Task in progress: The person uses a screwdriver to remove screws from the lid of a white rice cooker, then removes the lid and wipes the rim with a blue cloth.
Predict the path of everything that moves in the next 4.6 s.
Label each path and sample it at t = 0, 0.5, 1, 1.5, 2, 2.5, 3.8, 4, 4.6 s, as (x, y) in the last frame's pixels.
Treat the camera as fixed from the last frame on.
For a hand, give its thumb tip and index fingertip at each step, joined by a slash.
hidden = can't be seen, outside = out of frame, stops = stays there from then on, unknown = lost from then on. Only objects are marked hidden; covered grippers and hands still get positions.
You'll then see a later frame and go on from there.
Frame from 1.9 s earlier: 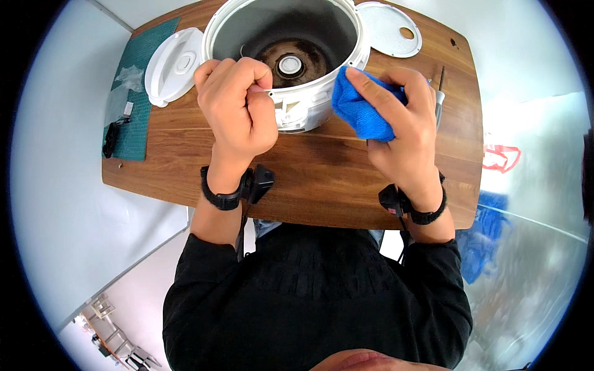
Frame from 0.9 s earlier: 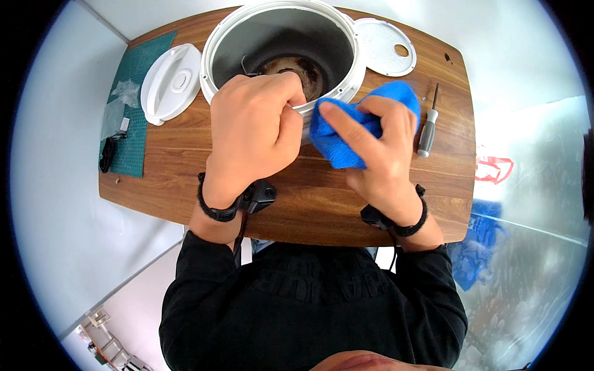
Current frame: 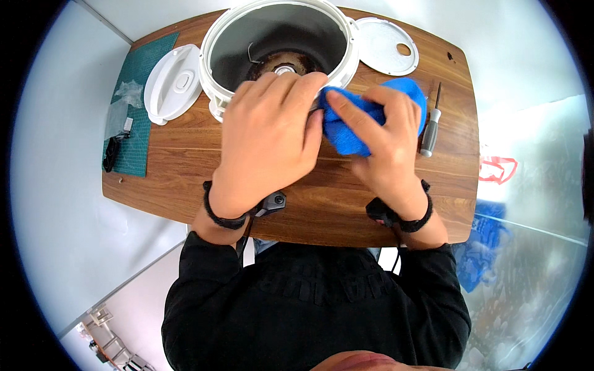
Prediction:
blue cloth: (368, 117) (368, 112) (365, 112) (370, 109) (355, 118) (362, 113) (344, 113) (343, 115) (374, 79)
left hand: (307, 109)/(322, 82) (301, 101)/(303, 83) (292, 93)/(292, 84) (288, 92)/(288, 83) (293, 93)/(295, 85) (292, 92)/(294, 84) (279, 76)/(291, 75) (272, 72)/(290, 71) (272, 76)/(285, 73)
right hand: (360, 133)/(331, 97) (360, 130)/(339, 95) (355, 126)/(334, 98) (360, 126)/(336, 92) (351, 137)/(323, 105) (354, 129)/(330, 97) (327, 123)/(298, 107) (339, 127)/(307, 105) (353, 84)/(325, 64)

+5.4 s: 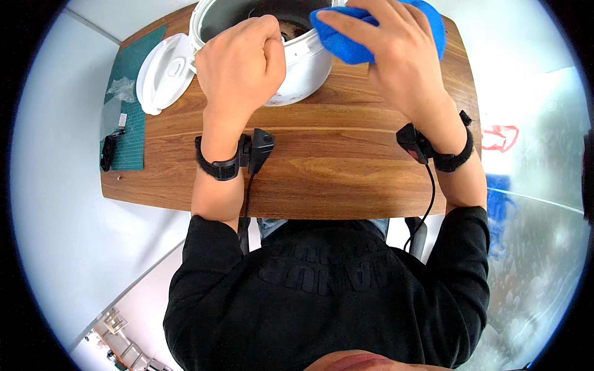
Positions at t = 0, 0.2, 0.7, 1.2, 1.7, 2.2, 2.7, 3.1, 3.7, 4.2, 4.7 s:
blue cloth: (374, 32) (381, 37) (383, 34) (367, 38) (368, 36) (365, 34) (366, 31) (371, 24) (363, 31) (367, 20) (366, 18)
left hand: (268, 34)/(269, 47) (269, 33)/(270, 47) (266, 38)/(268, 47) (269, 35)/(268, 48) (270, 34)/(271, 46) (272, 33)/(279, 36) (300, 53)/(302, 20) (301, 52)/(303, 17) (299, 53)/(299, 22) (300, 52)/(296, 30) (299, 53)/(288, 34)
right hand: (362, 40)/(328, 9) (360, 41)/(333, 10) (371, 37)/(340, 7) (359, 47)/(321, 24) (365, 45)/(326, 13) (356, 42)/(319, 14) (357, 35)/(322, 7) (362, 31)/(331, 0) (356, 38)/(322, 4) (359, 27)/outside (357, 23)/outside

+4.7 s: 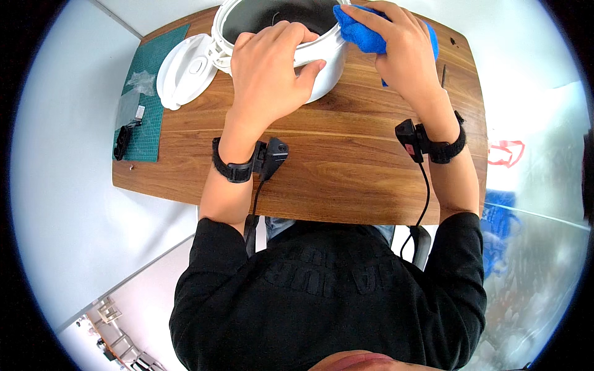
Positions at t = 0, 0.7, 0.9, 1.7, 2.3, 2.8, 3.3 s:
blue cloth: (382, 32) (358, 72) (385, 59) (387, 57) (369, 63) (353, 69) (346, 70)
left hand: (320, 62)/(311, 43) (302, 64)/(311, 40) (308, 69)/(313, 42) (310, 68)/(312, 40) (307, 71)/(312, 39) (288, 66)/(283, 44) (289, 63)/(286, 45)
right hand: (374, 37)/(348, 6) (349, 81)/(313, 59) (375, 71)/(346, 43) (381, 63)/(348, 40) (365, 73)/(328, 50) (344, 81)/(307, 54) (333, 76)/(297, 57)

